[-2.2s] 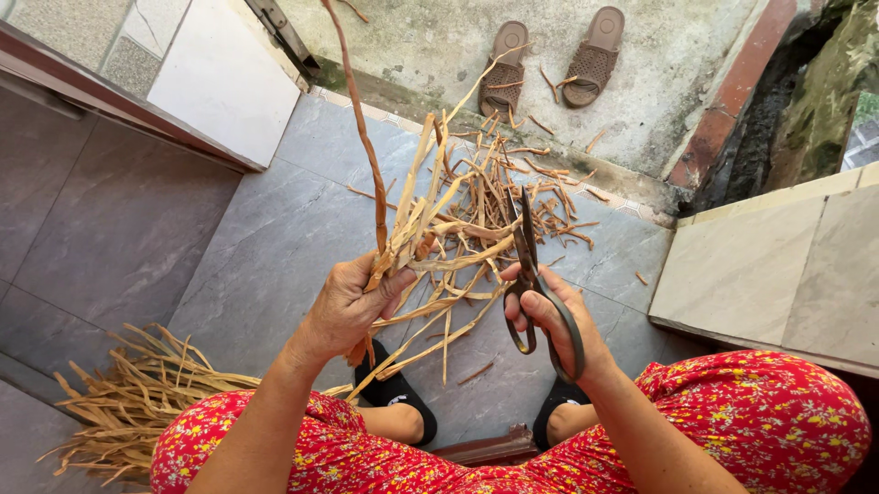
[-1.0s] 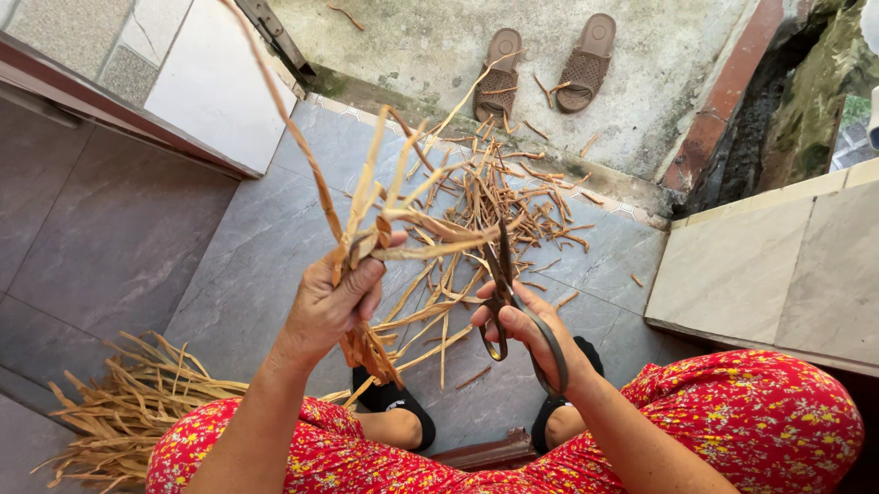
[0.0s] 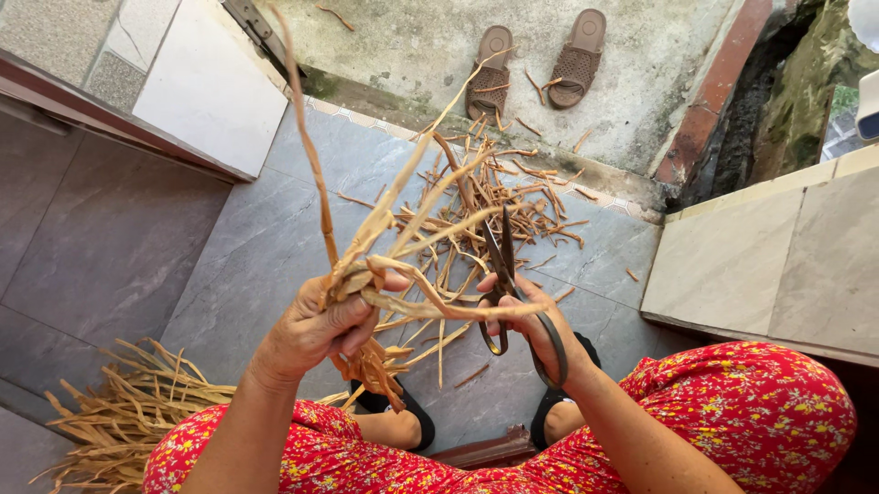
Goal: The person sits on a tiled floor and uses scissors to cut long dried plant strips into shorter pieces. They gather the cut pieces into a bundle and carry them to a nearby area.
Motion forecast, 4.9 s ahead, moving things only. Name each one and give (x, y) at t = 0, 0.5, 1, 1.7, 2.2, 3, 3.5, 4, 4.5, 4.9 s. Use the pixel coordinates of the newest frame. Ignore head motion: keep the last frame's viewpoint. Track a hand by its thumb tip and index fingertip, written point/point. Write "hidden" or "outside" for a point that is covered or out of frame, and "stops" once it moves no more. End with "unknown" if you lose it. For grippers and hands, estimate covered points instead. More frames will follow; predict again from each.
black metal scissors: (507, 285) (527, 277) (548, 263) (548, 261) (548, 261) (536, 267) (507, 286) (522, 276) (539, 265) (522, 273)
thick bundle of dried plant strips: (354, 279) (364, 282) (363, 284) (369, 285) (370, 285) (369, 284) (388, 298) (408, 319) (348, 273) (338, 272)
left hand: (363, 300)/(393, 279) (372, 305)/(402, 286) (374, 305)/(409, 287) (381, 307)/(414, 291) (382, 307)/(414, 291) (381, 307)/(414, 291) (396, 326)/(427, 313) (413, 346)/(442, 337) (360, 299)/(389, 277) (352, 293)/(382, 271)
right hand: (502, 300)/(483, 289) (520, 285)/(504, 283) (546, 268)/(523, 264) (547, 268)/(524, 262) (547, 270)/(524, 262) (536, 282)/(510, 269) (514, 306)/(484, 292) (528, 288)/(503, 287) (543, 274)/(513, 269) (522, 289)/(497, 280)

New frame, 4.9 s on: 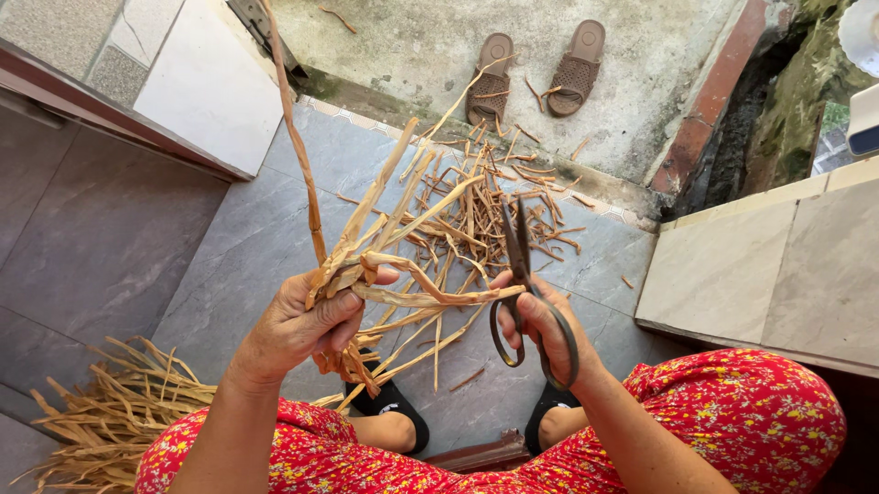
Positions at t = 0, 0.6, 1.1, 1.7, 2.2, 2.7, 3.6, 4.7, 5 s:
black metal scissors: (522, 280) (514, 288) (481, 303) (508, 274) (532, 303) (537, 273) (469, 278) (583, 243) (591, 239)
thick bundle of dried plant strips: (341, 273) (376, 293) (351, 259) (412, 281) (427, 311) (407, 282) (424, 243) (491, 289) (464, 301)
left hand: (354, 295)/(384, 274) (389, 316)/(420, 303) (362, 281)/(388, 256) (426, 294)/(444, 283) (436, 329)/(442, 309) (424, 290)/(418, 280) (449, 230)/(445, 211) (463, 348)/(450, 335) (411, 369)/(404, 353)
right hand: (523, 295)/(497, 286) (509, 304)/(493, 298) (494, 316)/(462, 313) (524, 265)/(493, 275) (507, 333)/(506, 281) (517, 286)/(517, 272) (444, 313)/(449, 277) (564, 214)/(555, 213) (578, 209)/(567, 217)

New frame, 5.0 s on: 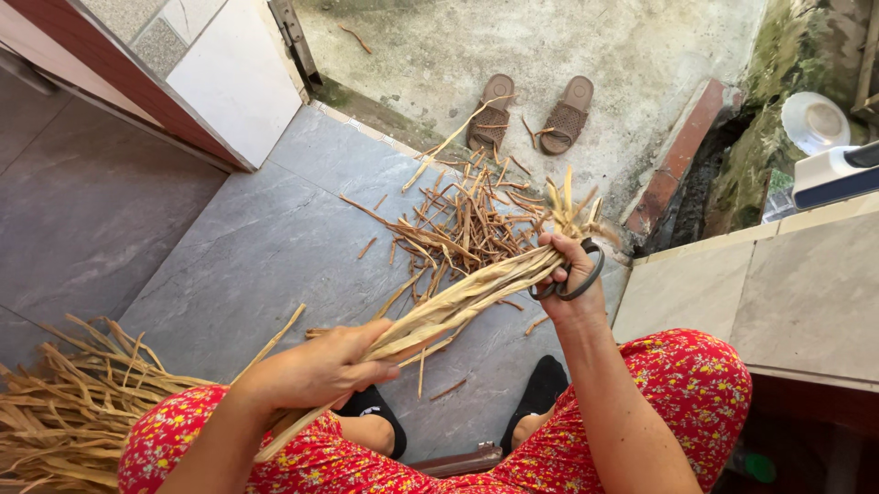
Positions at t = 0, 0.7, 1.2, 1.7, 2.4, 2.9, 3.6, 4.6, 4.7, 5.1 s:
black metal scissors: (571, 263) (578, 245) (580, 219) (602, 225) (549, 244) (545, 242) (545, 248) (472, 305) (475, 303) (493, 296)
thick bundle of dried plant strips: (453, 307) outside (182, 483) (180, 423) hidden hidden hidden hidden hidden hidden
thin bundle of dried plant strips: (398, 292) (398, 292) (398, 292) (398, 292) (398, 292) (415, 286) (384, 237) (447, 280) (449, 280) (460, 272)
left hand: (397, 372)/(391, 357) (15, 407)/(19, 371) (237, 489)/outside (273, 403)/(230, 396) (392, 302)/(392, 287) (387, 322)/(395, 309) (370, 261)/(369, 268) (454, 337)/(448, 332) (459, 340)/(447, 326) (446, 318)/(444, 336)
right hand: (561, 235)/(551, 241) (566, 224)/(558, 218) (563, 209)/(562, 207) (582, 210)/(577, 199) (532, 244)/(532, 230) (527, 243)/(526, 229) (525, 246)/(525, 235) (447, 304)/(459, 306) (448, 304)/(462, 303) (470, 296)/(461, 301)

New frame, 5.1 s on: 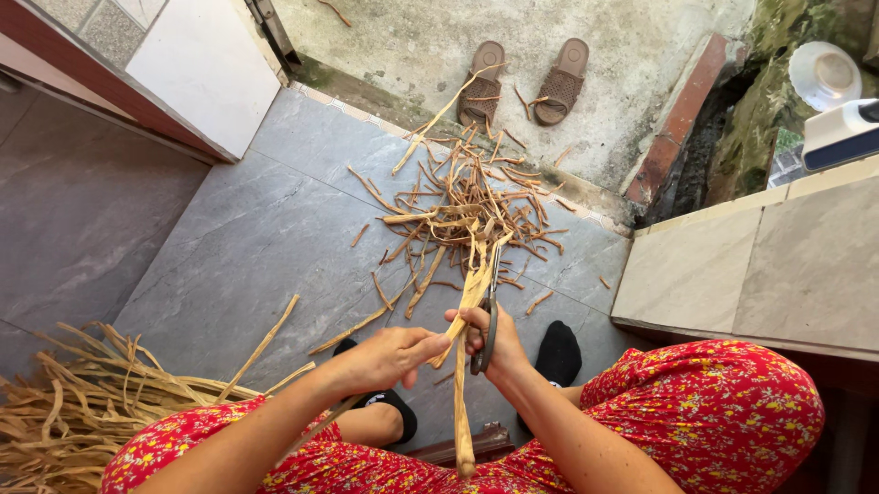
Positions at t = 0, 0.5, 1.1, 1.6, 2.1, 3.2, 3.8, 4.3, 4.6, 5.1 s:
black metal scissors: (490, 309) (488, 306) (494, 309) (460, 319) (444, 328) (518, 266) (539, 277) (520, 282) (477, 324) (536, 281)
thin bundle of dried plant strips: (464, 316) (468, 315) (467, 318) (432, 312) (422, 299) (376, 274) (261, 204) (294, 211) (398, 237) (445, 267)
left hand: (443, 344)/(440, 358) (312, 298)/(342, 312) (389, 269)/(402, 259) (440, 314)/(446, 327) (432, 314)/(434, 321) (373, 277)/(394, 289) (269, 223)/(293, 221) (330, 228)/(335, 217) (390, 275)/(412, 243) (447, 315)/(455, 286)
right hand: (466, 309)/(456, 314) (465, 311)/(453, 319) (466, 314)/(455, 324) (435, 325)/(439, 321) (424, 338)/(423, 332) (489, 270)/(507, 262) (524, 263)/(523, 270) (496, 273)/(497, 270) (468, 347)/(459, 333) (523, 298)/(506, 288)

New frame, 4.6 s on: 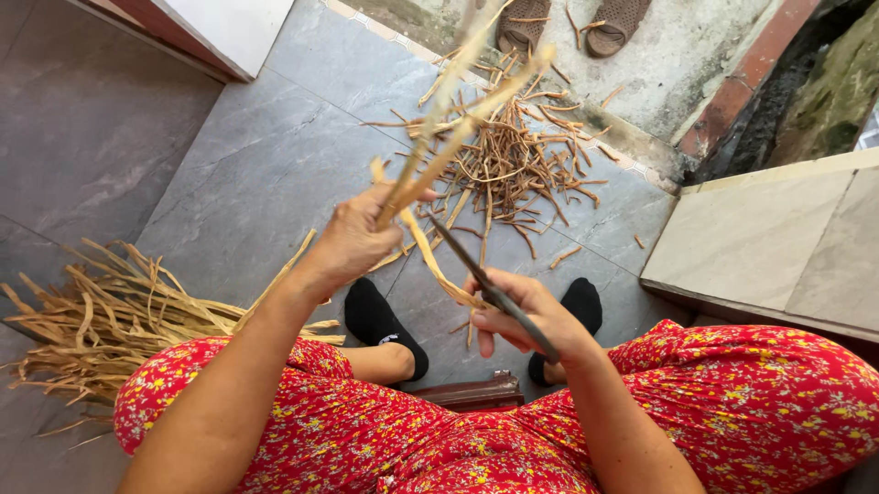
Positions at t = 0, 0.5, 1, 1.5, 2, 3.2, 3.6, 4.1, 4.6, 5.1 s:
black metal scissors: (488, 288) (557, 249) (655, 209) (610, 217) (598, 201) (564, 199) (571, 205) (564, 210) (582, 233) (577, 243)
thin bundle of dried plant strips: (409, 189) (458, 225) (461, 215) (364, 179) (190, 29) (439, 60) (457, 95) (404, 58) (311, 109) (423, 207)
left hand: (398, 231)/(424, 196) (456, 276)/(467, 244) (445, 250)/(443, 250) (344, 221)/(333, 236) (224, 58)/(235, 82) (432, 91)/(424, 77) (448, 128)/(438, 115) (409, 85)/(392, 77) (334, 115)/(315, 97) (408, 245)/(402, 239)
right hand: (477, 313)/(467, 296) (541, 266)/(523, 254) (629, 226)/(604, 205) (591, 208)/(584, 201) (577, 195)/(579, 185) (546, 197)/(548, 191) (551, 205)/(555, 197) (542, 215)/(547, 204) (560, 232)/(563, 218) (554, 243)/(560, 230)

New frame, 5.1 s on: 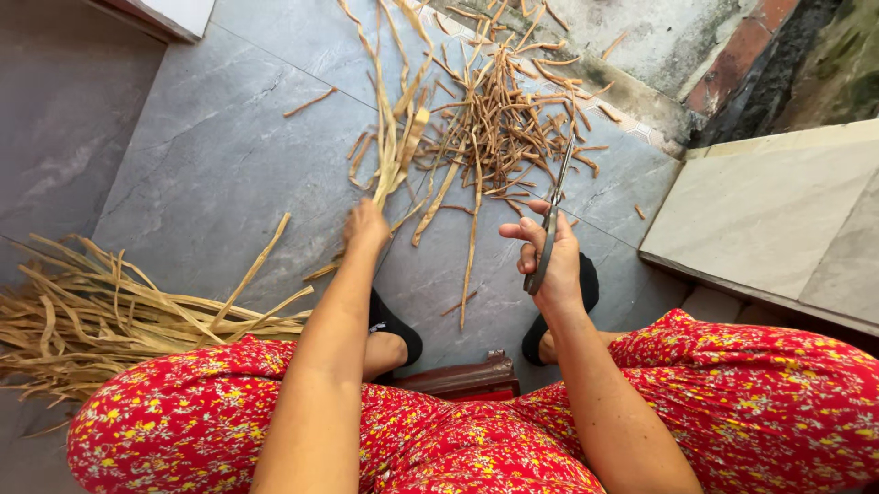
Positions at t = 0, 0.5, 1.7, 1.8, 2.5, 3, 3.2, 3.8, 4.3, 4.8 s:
black metal scissors: (551, 220) (531, 223) (510, 235) (501, 239) (475, 233) (461, 227) (458, 228) (453, 212) (508, 178) (481, 197)
thin bundle of dried plant strips: (389, 172) (386, 177) (396, 112) (421, 132) (415, 157) (289, 143) (284, 134) (298, 155) (371, 181) (409, 208)
left hand: (374, 215)/(367, 208) (380, 234)/(367, 222) (423, 134)/(415, 132) (435, 169)/(416, 162) (428, 182)/(424, 177) (318, 149)/(328, 153) (312, 162)/(326, 160) (335, 180)/(345, 186) (401, 203)/(411, 190) (435, 244)/(435, 234)
right hand: (526, 220)/(533, 204) (512, 223)/(516, 211) (488, 240)/(500, 233) (482, 242)/(493, 234) (463, 250)/(487, 237) (457, 246)/(477, 230) (454, 248)/(473, 231) (443, 225)/(456, 217) (474, 188)/(493, 171) (453, 203)/(469, 186)

